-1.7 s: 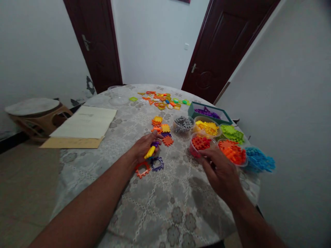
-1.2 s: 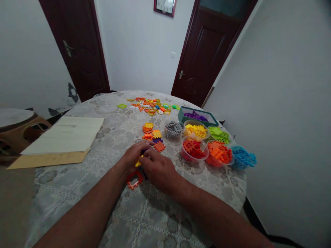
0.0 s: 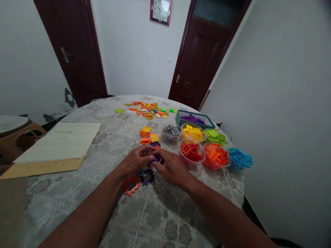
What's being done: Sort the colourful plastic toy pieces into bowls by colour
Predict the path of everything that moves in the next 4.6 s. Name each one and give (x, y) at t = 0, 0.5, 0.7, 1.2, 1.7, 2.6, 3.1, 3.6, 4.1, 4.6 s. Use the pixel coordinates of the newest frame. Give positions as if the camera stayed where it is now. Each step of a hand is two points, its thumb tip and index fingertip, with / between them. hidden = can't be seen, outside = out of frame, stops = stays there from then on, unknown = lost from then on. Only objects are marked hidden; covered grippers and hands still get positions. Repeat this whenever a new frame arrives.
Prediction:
small purple piece: (157, 158) (187, 123) hidden hidden hidden hidden hidden hidden hidden hidden
purple toothed open frame: (146, 177) (146, 177) (146, 177) (146, 176) (153, 178) (152, 176) (152, 176) (152, 176) (153, 175) (153, 168)
blue toothed open frame: (137, 171) (137, 171) (137, 171) (137, 171) (137, 171) (137, 171) (137, 171) (137, 171) (115, 178) (133, 170)
orange toothed open frame: (132, 186) (132, 186) (132, 186) (132, 186) (132, 186) (132, 186) (118, 204) (109, 176) (106, 176) (126, 169)
left hand: (155, 157)/(155, 150) (146, 144)/(144, 146) (136, 140)/(137, 143) (135, 142)/(134, 140) (141, 188)/(145, 166) (129, 193)/(128, 169) (117, 211)/(114, 215) (111, 181)/(108, 182) (113, 182)/(113, 169) (136, 171)/(131, 166)
right hand: (154, 164)/(149, 157) (188, 125)/(187, 122) (197, 118)/(196, 111) (146, 180)/(145, 173) (155, 175)/(152, 174) (154, 174)/(151, 174) (154, 174)/(152, 176) (154, 174)/(152, 176) (154, 174)/(151, 175) (154, 166)/(151, 166)

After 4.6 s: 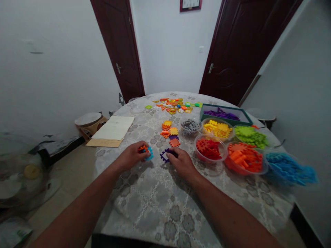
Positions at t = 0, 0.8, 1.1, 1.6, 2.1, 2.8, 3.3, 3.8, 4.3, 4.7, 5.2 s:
purple toothed open frame: (168, 156) (202, 128) (221, 108) hidden hidden hidden hidden hidden hidden hidden hidden
blue toothed open frame: (148, 153) (169, 137) (168, 136) (171, 137) (172, 140) (173, 141) (175, 141) (276, 151) (290, 163) (290, 164) hidden
orange toothed open frame: (144, 151) (166, 138) (164, 137) (165, 138) (166, 140) (166, 142) (168, 142) (175, 147) (177, 146) (175, 145) (171, 145)
left hand: (152, 154)/(150, 151) (172, 140)/(172, 135) (171, 140)/(173, 134) (174, 141)/(176, 135) (175, 143)/(177, 138) (176, 144)/(176, 140) (175, 147)/(172, 145) (176, 146)/(176, 142) (177, 142)/(177, 138) (177, 143)/(177, 137) (173, 144)/(176, 136)
right hand: (168, 154)/(166, 154) (203, 131)/(200, 127) (219, 110)/(220, 105) (203, 123)/(199, 123) (213, 121)/(211, 121) (225, 104)/(223, 102) (178, 154)/(175, 151) (276, 160)/(290, 145) (304, 174)/(303, 161) (307, 172)/(304, 164) (276, 170)/(271, 163)

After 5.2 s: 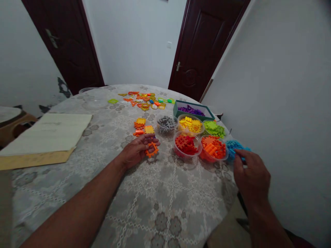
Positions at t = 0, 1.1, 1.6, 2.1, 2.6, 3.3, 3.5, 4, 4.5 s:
orange toothed open frame: (152, 149) (176, 147) (220, 140) hidden hidden hidden hidden hidden hidden
yellow toothed square tile: (149, 130) (149, 130) (149, 130) (149, 130) (149, 130) (149, 130) (150, 131) (150, 131) (157, 135)
left hand: (152, 147)/(154, 137) (151, 145)/(156, 139) (151, 145)/(154, 138) (135, 134)/(135, 130) (137, 136)/(132, 126) (153, 136)/(149, 124) (153, 137)/(150, 127) (148, 136)/(151, 129) (155, 140)/(155, 132)
right hand: (237, 156)/(233, 151) (182, 156)/(178, 151) (222, 142)/(221, 140) (180, 171)/(176, 169) (140, 166)/(139, 163) stops

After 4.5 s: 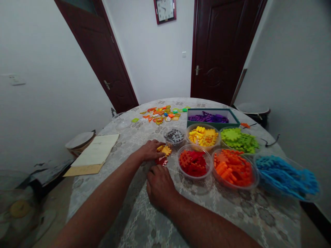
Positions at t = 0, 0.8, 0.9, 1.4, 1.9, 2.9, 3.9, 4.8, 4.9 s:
yellow toothed square tile: (166, 149) (161, 152) (159, 153) (130, 150) (123, 152) (123, 158) hidden hidden hidden
purple toothed square tile: hidden hidden hidden (160, 167) (159, 168) hidden (133, 156) (137, 163) (135, 161)
orange toothed square tile: (162, 161) (162, 161) (162, 161) (156, 170) (157, 170) (141, 145) (131, 148) (137, 152) (135, 151)
orange toothed lattice tile: hidden hidden hidden (139, 159) (132, 158) hidden hidden hidden hidden
left hand: (164, 155)/(166, 145) (165, 159)/(164, 149) (162, 158)/(162, 149) (143, 152)/(142, 146) (134, 154)/(138, 142) (132, 144)/(139, 146) (134, 151)/(135, 145) (141, 155)/(142, 152) (139, 153)/(140, 150)
right hand: (148, 183)/(148, 179) (147, 184)/(147, 184) (147, 184)/(147, 184) (158, 169)/(158, 161) (154, 172)/(158, 164) (135, 147)/(140, 142) (146, 165)/(147, 164) (149, 159)/(147, 153) (154, 157)/(151, 152)

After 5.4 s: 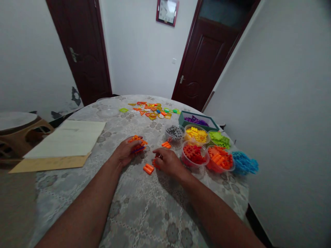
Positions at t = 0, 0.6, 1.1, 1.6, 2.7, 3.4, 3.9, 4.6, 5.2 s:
orange triple tube piece: (167, 145) (167, 145) (167, 145) (167, 145) (167, 145) (167, 145) (167, 145) (168, 144) (161, 154)
orange double tube piece: (148, 169) (148, 169) (148, 169) (148, 169) (146, 169) (211, 145) (203, 151) stops
orange toothed open frame: (156, 161) (191, 144) (217, 153) hidden hidden hidden hidden hidden hidden
right hand: (158, 159)/(151, 154) (199, 150)/(197, 146) (225, 159)/(221, 154) (207, 151)/(204, 150) (147, 174)/(145, 167) (210, 146)/(209, 142) (207, 147)/(205, 147) (165, 152)/(164, 147) (167, 158)/(165, 156)

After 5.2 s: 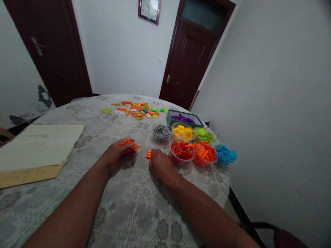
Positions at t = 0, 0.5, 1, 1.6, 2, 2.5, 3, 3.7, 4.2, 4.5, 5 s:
purple toothed square tile: (129, 154) (129, 154) (130, 154) (128, 153) (134, 154) (139, 158) (144, 157) hidden hidden hidden hidden
orange toothed square tile: (126, 143) (126, 142) (126, 143) (125, 142) (132, 142) (136, 145) (135, 145) (136, 146) (146, 147) (179, 137) hidden
orange toothed lattice tile: hidden hidden hidden hidden hidden hidden (136, 158) (137, 159) (139, 160) (140, 157) (142, 154)
orange triple tube piece: (149, 154) (148, 156) (173, 137) (193, 146) hidden hidden hidden hidden hidden hidden hidden
left hand: (136, 145)/(134, 141) (136, 145)/(134, 142) (135, 145)/(134, 142) (135, 145)/(134, 141) (137, 145)/(139, 141) (142, 147)/(143, 145) (143, 148)/(143, 146) (144, 148)/(142, 148) (145, 149)/(146, 149) (141, 152)/(144, 146) (143, 155)/(146, 147)
right hand: (155, 158)/(153, 156) (149, 160)/(150, 157) (172, 140)/(171, 136) (192, 146)/(188, 142) (155, 154)/(152, 147) (144, 162)/(141, 154) (150, 162)/(145, 158) (169, 131)/(166, 128) (152, 151)/(149, 148) (184, 138)/(180, 136) (189, 141)/(184, 141)

